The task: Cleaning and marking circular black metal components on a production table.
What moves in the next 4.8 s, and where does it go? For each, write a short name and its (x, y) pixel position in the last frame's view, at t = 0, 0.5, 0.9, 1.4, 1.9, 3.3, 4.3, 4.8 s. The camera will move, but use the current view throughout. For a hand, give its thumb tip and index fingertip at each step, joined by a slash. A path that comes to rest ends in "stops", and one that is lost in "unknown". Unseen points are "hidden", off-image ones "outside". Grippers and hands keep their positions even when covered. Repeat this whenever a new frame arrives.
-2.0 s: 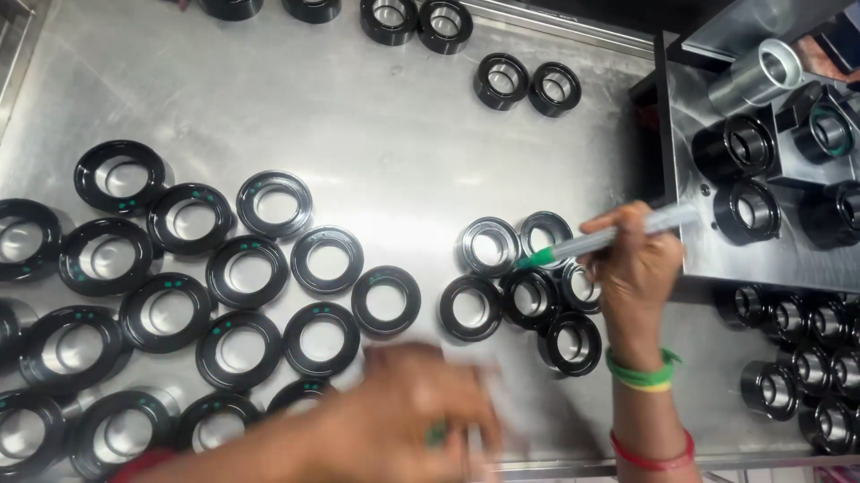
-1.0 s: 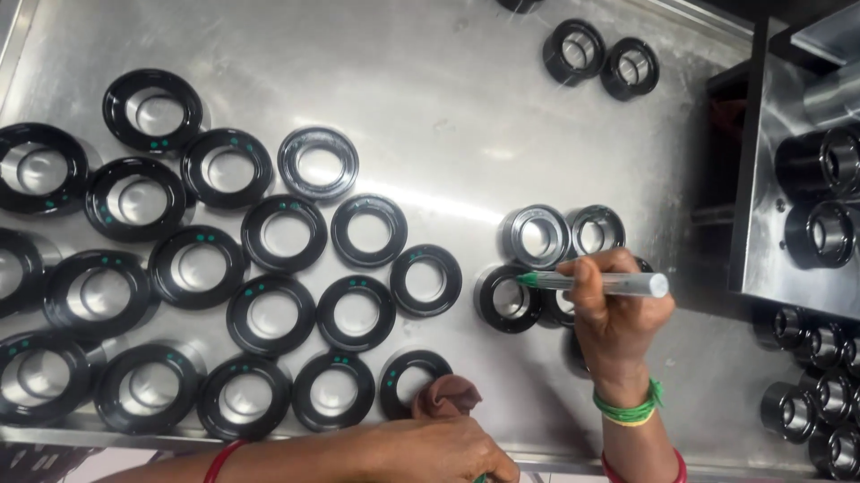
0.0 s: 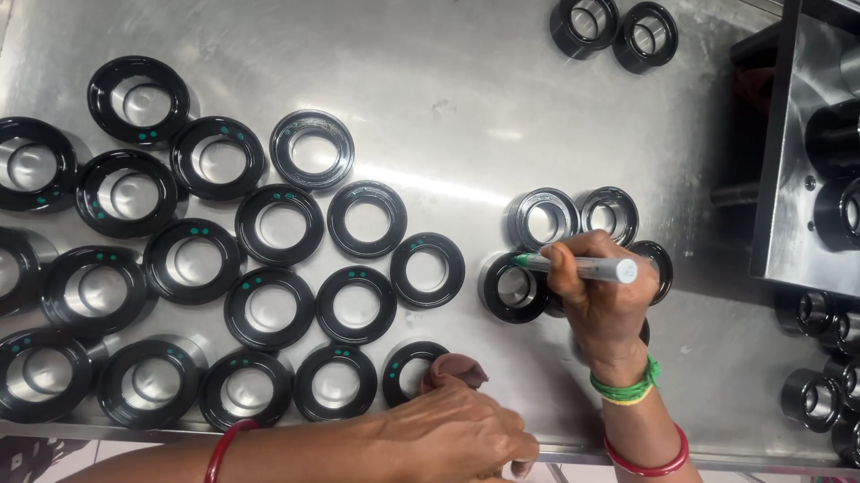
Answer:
green marker pen: (578, 266) (711, 295) (718, 270) (677, 215) (688, 305) (756, 337) (701, 303) (601, 240)
bunch of six black metal rings: (562, 262) (562, 262) (562, 262) (562, 262) (562, 262) (562, 262) (615, 298) (523, 275)
left hand: (505, 479)/(507, 466) (470, 306)/(509, 252) (523, 351)/(509, 342) unknown
right hand: (553, 241)/(560, 254) (735, 276)/(683, 285) (739, 244)/(699, 257) (667, 184)/(664, 207) (690, 280)/(672, 286) (759, 312)/(727, 317) (673, 315)/(684, 289) (581, 255)/(583, 229)

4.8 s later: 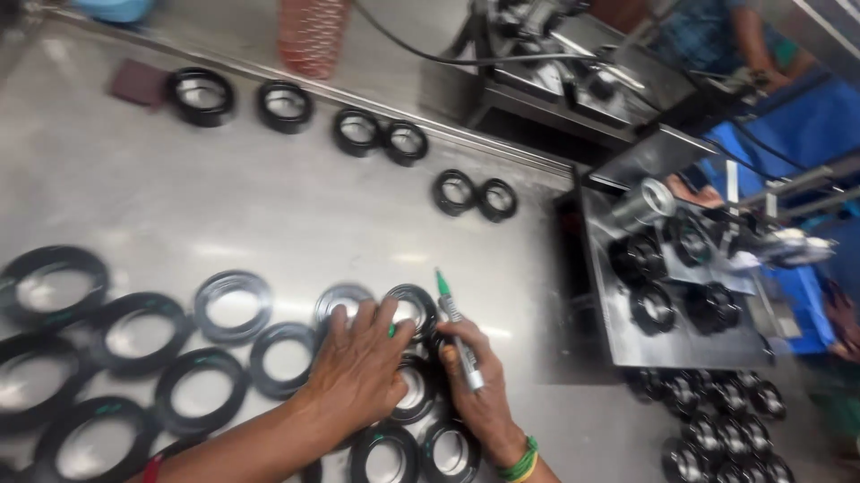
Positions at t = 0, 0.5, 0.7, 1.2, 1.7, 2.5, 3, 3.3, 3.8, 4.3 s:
green marker pen: (457, 333) (444, 211) (424, 134) (435, 144) (453, 165) (515, 329) (573, 325) (518, 287) (520, 283) (451, 276)
bunch of six black metal rings: (399, 376) (243, 284) (243, 284) (243, 284) (243, 284) (243, 284) (243, 284) (243, 284) (243, 284) hidden
pair of black metal rings: (243, 102) (243, 102) (243, 81) (255, 101) (348, 121) (434, 260) (432, 324) stops
bunch of four black metal rings: (429, 166) (429, 166) (429, 166) (417, 159) (450, 186) (477, 350) (469, 403) stops
left hand: (395, 382)/(405, 326) (316, 175)/(287, 159) (271, 91)/(221, 64) (286, 110)/(242, 63) (359, 141)/(385, 135) (432, 289)/(451, 274) outside unknown
right hand: (444, 348)/(442, 327) (420, 225)/(427, 206) (407, 156)/(417, 137) (397, 150)/(427, 140) (430, 175)/(451, 163) (493, 334)/(507, 325) (585, 311)/(557, 310) (501, 265)/(498, 289) (496, 259)/(489, 279) (432, 257)/(438, 278)

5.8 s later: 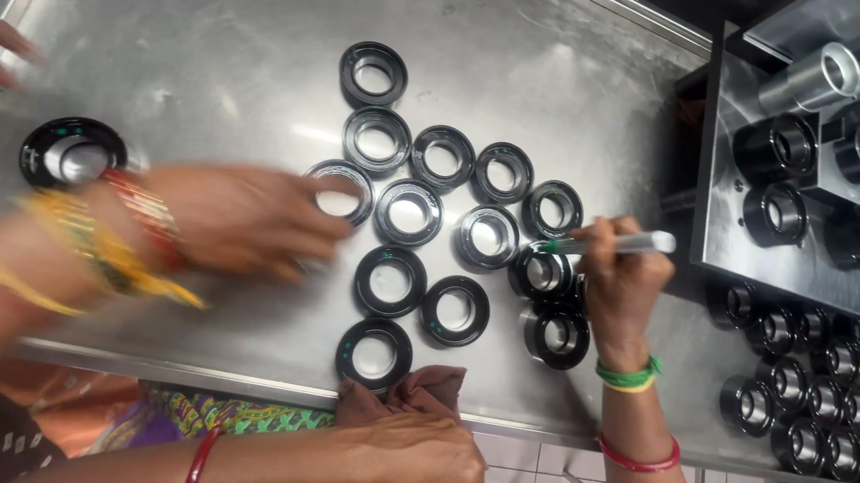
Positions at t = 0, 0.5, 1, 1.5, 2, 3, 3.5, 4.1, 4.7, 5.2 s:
green marker pen: (605, 244) (685, 273) (670, 274) (606, 318) (658, 265) (538, 104) (385, 21) outside (495, 202) (432, 250)
pair of black metal rings: (528, 190) (528, 190) (528, 190) (528, 190) (528, 190) (471, 148) (313, 112) (123, 20) hidden hidden
bunch of four black metal rings: (540, 279) (540, 279) (540, 279) (540, 279) (540, 279) (469, 249) (341, 220) (173, 160) hidden hidden
left hand: (363, 352)/(384, 349) (146, 282)/(180, 291) unknown
right hand: (602, 216)/(585, 239) (690, 241)/(658, 258) (671, 250)/(650, 268) (601, 296)/(587, 306) (651, 272)/(658, 254) (543, 111)/(533, 96) (394, 4)/(377, 5) outside (546, 176)/(494, 215) (465, 210)/(432, 242)

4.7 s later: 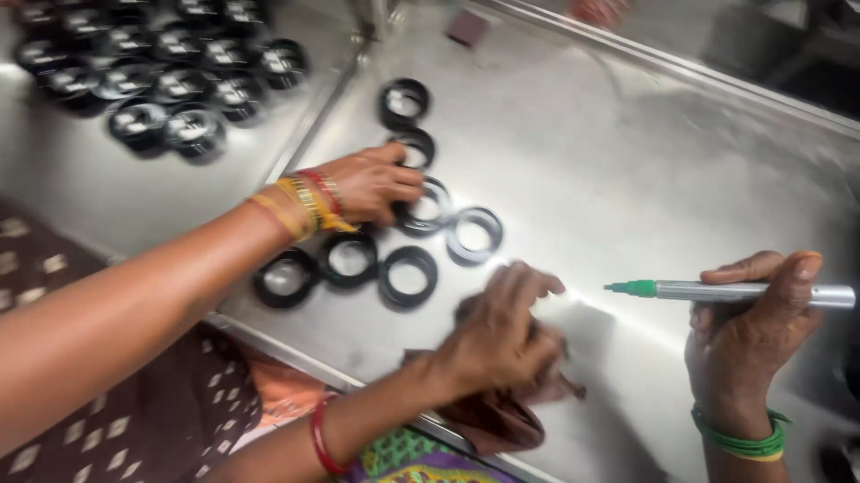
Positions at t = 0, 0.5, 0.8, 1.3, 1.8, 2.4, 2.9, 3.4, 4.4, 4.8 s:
green marker pen: (732, 291) (668, 329) (657, 309) (580, 210) (550, 214) (550, 214) (581, 202) hidden hidden hidden
brown cloth: (494, 400) (494, 400) (494, 400) (525, 376) (593, 411) outside outside outside outside outside
black metal ring: hidden hidden hidden hidden hidden hidden hidden hidden (819, 481) outside
black metal ring: hidden hidden hidden hidden hidden hidden hidden hidden (835, 419) outside
left hand: (556, 330)/(558, 293) (567, 333)/(602, 268) (555, 310)/(585, 257) (528, 358)/(518, 293) (636, 404)/(581, 369) outside (586, 190)/(588, 157) (584, 131)/(583, 121) outside outside
right hand: (801, 274)/(718, 302) (713, 297)/(656, 321) (686, 278)/(633, 305) (587, 220)/(578, 199) (695, 399)/(664, 380) outside outside outside outside outside

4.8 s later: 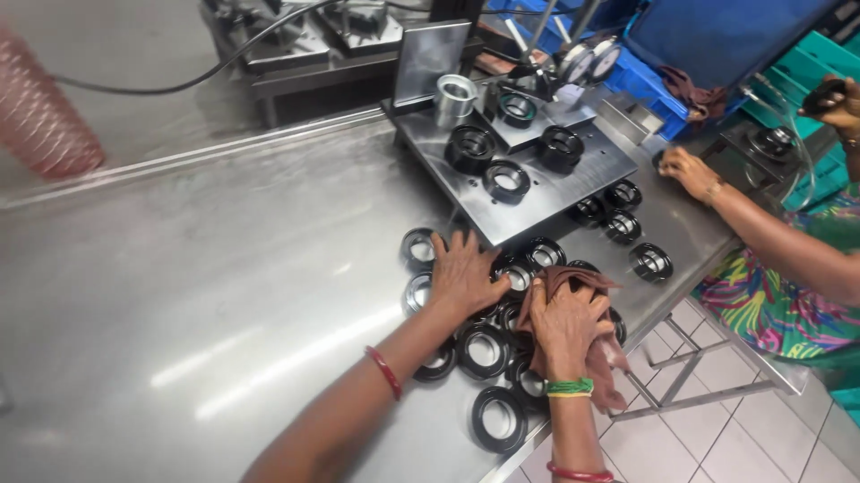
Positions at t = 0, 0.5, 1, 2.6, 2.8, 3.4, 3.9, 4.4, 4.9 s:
brown cloth: (578, 333) (517, 361) (437, 450) outside outside (525, 466) (484, 482) outside outside
pile of black metal rings: (504, 329) (395, 395) stops
black metal ring: (422, 250) (361, 264) (246, 352) outside outside outside (26, 456) stops
black metal ring: (430, 357) (259, 458) (259, 458) (259, 458) (259, 458) (259, 458) outside outside outside
black metal ring: (422, 295) (167, 482) stops
left hand: (509, 277)/(493, 246) (335, 288)/(346, 265) (268, 376)/(251, 367) (217, 460)/(260, 456) (203, 464)/(282, 452) (155, 479)/(176, 482) outside/(265, 481) outside outside
right hand: (536, 282)/(555, 281) (551, 315)/(524, 310) (427, 426)/(425, 403) outside outside (508, 396)/(501, 386) outside/(471, 454) outside outside

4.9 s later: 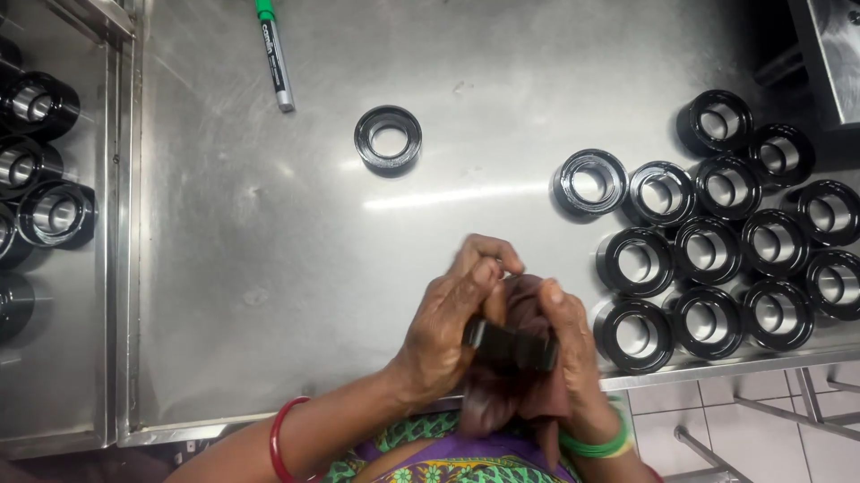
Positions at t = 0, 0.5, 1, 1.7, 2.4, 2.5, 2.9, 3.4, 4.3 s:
brown cloth: (517, 369) (549, 329) (569, 359) (676, 307) (533, 370) (578, 320) (583, 318) (557, 298) (786, 386)
black metal ring: (511, 345) (508, 289) (450, 272) (335, 195) stops
black metal ring: (590, 184) (590, 184) (590, 184) (533, 234) (518, 273) (552, 284) (560, 290) (493, 295) (409, 175)
black metal ring: (636, 262) (636, 262) (636, 262) (636, 262) (636, 262) (636, 262) (636, 262) (636, 262) (601, 284)
left hand: (504, 277)/(508, 319) (449, 245)/(493, 253) (449, 238)/(484, 252) (557, 271)/(555, 238) (492, 227)/(507, 273) (532, 247)/(528, 285) (512, 234)/(548, 251) (474, 225)/(542, 237) (584, 315)/(581, 287)
right hand: (548, 291)/(514, 302) (488, 315)/(518, 283) (578, 349)/(571, 309) (663, 301)/(662, 274) (517, 336)/(516, 318) (548, 309)/(557, 289) (602, 283)/(576, 280) (550, 295)/(548, 266) (800, 358)/(838, 326)

